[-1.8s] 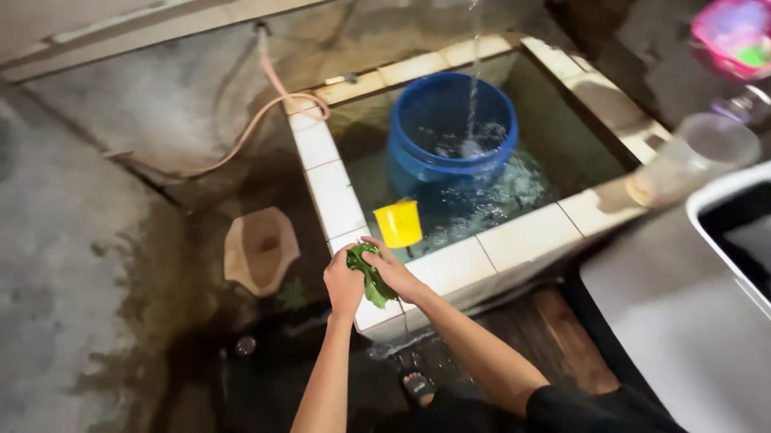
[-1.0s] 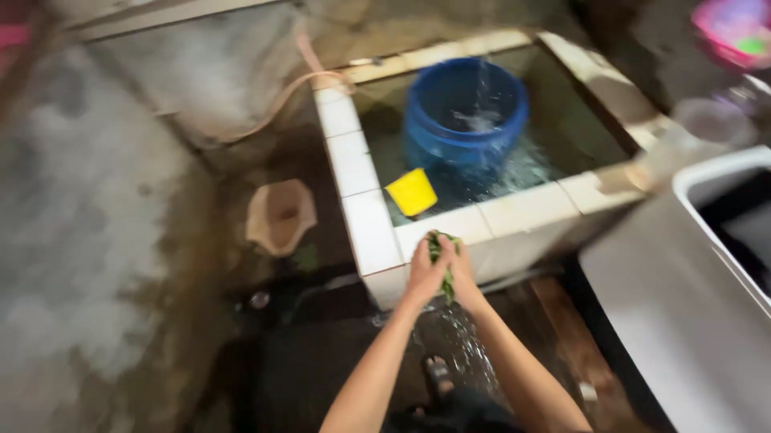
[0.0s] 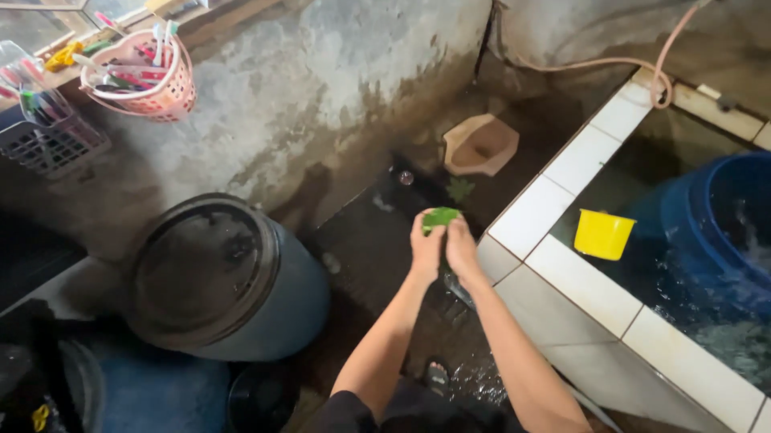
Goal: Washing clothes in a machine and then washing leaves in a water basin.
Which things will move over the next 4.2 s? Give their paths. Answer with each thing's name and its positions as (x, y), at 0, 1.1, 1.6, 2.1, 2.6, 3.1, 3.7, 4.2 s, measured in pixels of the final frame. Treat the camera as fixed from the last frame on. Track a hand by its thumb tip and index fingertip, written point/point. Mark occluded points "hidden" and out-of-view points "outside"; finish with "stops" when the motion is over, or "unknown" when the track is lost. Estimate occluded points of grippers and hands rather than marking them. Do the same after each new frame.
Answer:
bunch of green leaves: (441, 219) (377, 211) (400, 164) (419, 161) (419, 179) (411, 196) (417, 204) (415, 206)
left hand: (443, 225)/(438, 212) (381, 219)/(378, 190) (408, 164)/(400, 153) (424, 155)/(418, 144) (421, 178)/(416, 168) (412, 194)/(405, 185) (417, 201)/(409, 194) (415, 202)/(408, 196)
right hand: (460, 219)/(449, 214) (390, 205)/(387, 203) (414, 171)/(418, 163) (446, 175)/(454, 174) (474, 217)/(481, 216) (470, 235)/(475, 234) (482, 224)/(484, 218) (487, 225)/(489, 225)

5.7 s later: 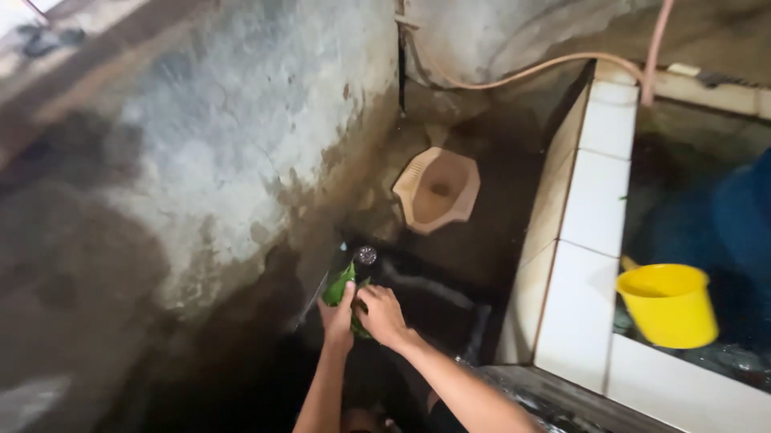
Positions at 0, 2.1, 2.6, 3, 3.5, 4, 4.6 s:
bunch of green leaves: (343, 290) (379, 332) (431, 321) (440, 313) (420, 321) (433, 335) (424, 290)
yellow plastic water dipper: (667, 304) hidden (551, 257) (414, 248) (374, 250) (405, 298) (575, 281)
left hand: (349, 282)/(337, 278) (374, 326)/(342, 318) (430, 314)/(402, 300) (419, 283)/(395, 280) (413, 283)/(387, 278) (422, 299)/(400, 273) (419, 304)/(407, 287)

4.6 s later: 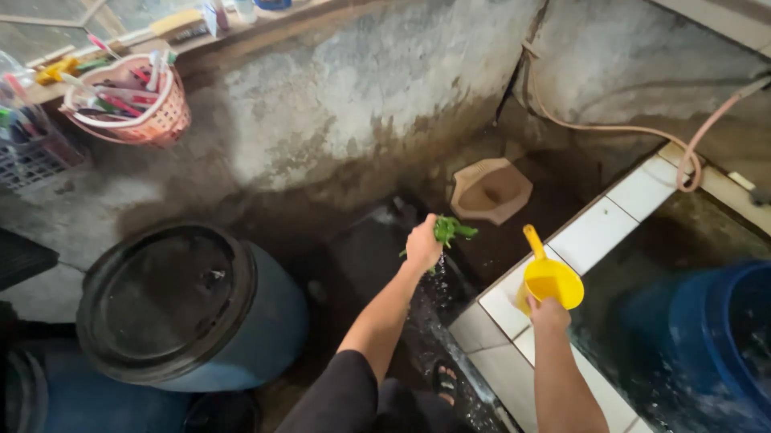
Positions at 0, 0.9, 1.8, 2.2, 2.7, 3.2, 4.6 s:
bunch of green leaves: (448, 231) (455, 219) (464, 228) (454, 235) (465, 240) (469, 253) (411, 326)
yellow plastic water dipper: (551, 284) (545, 305) (560, 270) stops
left hand: (439, 238)/(439, 222) (443, 219)/(440, 197) (464, 228)/(453, 207) (460, 242)/(443, 214) (460, 225)/(449, 221) (455, 235)/(444, 233) (409, 297)/(394, 290)
right hand: (533, 275)/(538, 278) (552, 328)/(562, 334) (481, 215)/(448, 216) (461, 213)/(446, 214) (461, 221)/(453, 220) (458, 230)/(456, 223) (426, 290)/(426, 281)

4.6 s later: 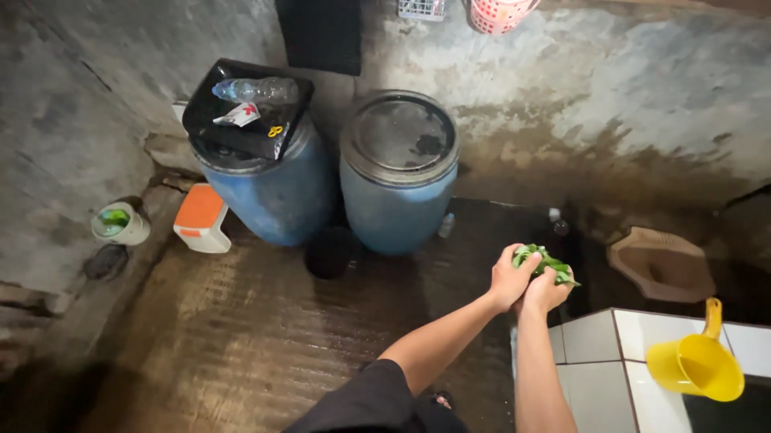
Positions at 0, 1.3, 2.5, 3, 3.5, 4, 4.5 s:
bunch of green leaves: (543, 263) (483, 206) (328, 129) (388, 105) stops
left hand: (537, 256)/(523, 245) (475, 195)/(455, 184) (325, 111)/(330, 97) (336, 99)/(335, 93) (384, 54)/(382, 55) outside outside
right hand: (549, 266)/(553, 260) (483, 201)/(484, 197) (376, 195)/(382, 199) (356, 110)/(367, 107) (396, 73)/(400, 84) (412, 6)/outside outside

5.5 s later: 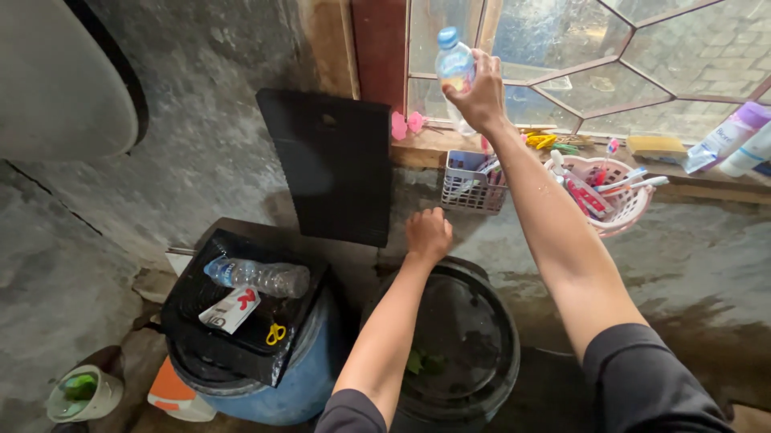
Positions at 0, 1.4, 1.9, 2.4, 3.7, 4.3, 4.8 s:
clear bottle with blue cap and colorful label: (459, 78) (446, 68) (408, 63) stops
small pink plastic holder: (406, 124) (406, 124) (415, 113) (408, 104) (408, 108) (387, 102) (387, 102)
green and white toothbrush: (497, 142) (497, 142) (497, 142) (497, 142) (497, 142) (497, 142) (449, 144)
left hand: (448, 221)/(440, 219) (437, 231)/(432, 229) (430, 235)/(427, 236) (434, 238)/(432, 238) (441, 244)/(441, 239) (441, 245)/(442, 241) (447, 245)/(448, 239)
right hand: (444, 87)/(471, 48) (438, 106)/(441, 108) (417, 104)/(420, 118) (423, 91)/(417, 100) (408, 108)/(400, 105) (414, 141)/(411, 136) (446, 152)/(459, 166)

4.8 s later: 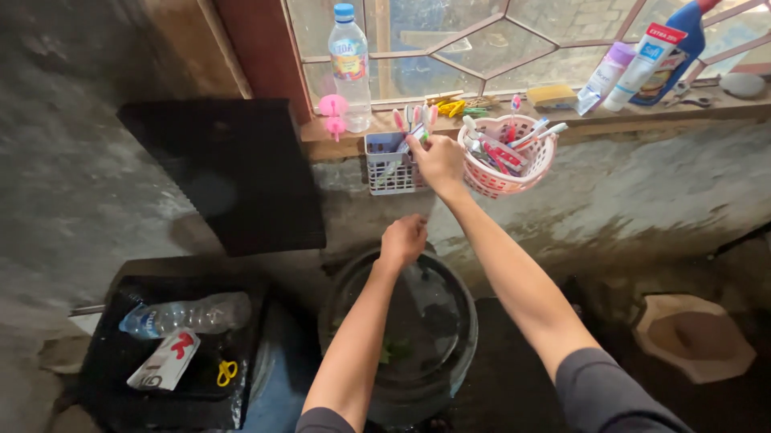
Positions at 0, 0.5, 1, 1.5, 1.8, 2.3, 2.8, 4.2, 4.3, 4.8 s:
green and white toothbrush: (420, 138) hidden hidden hidden hidden hidden (380, 132) stops
blue toothbrush with gray head: hidden (413, 135) (417, 124) (401, 120) (399, 124) (393, 114) stops
pink and white toothbrush: (431, 120) (442, 118) (432, 141) hidden hidden hidden hidden (438, 133) stops
right hand: (409, 139)/(424, 150) (414, 125)/(429, 131) (413, 103)/(426, 103) (393, 111)/(403, 93) (395, 104)/(407, 99) (402, 93)/(412, 111) (382, 117)/(378, 109) (412, 96)/(426, 92) (414, 104)/(431, 87) (417, 100)/(419, 92)

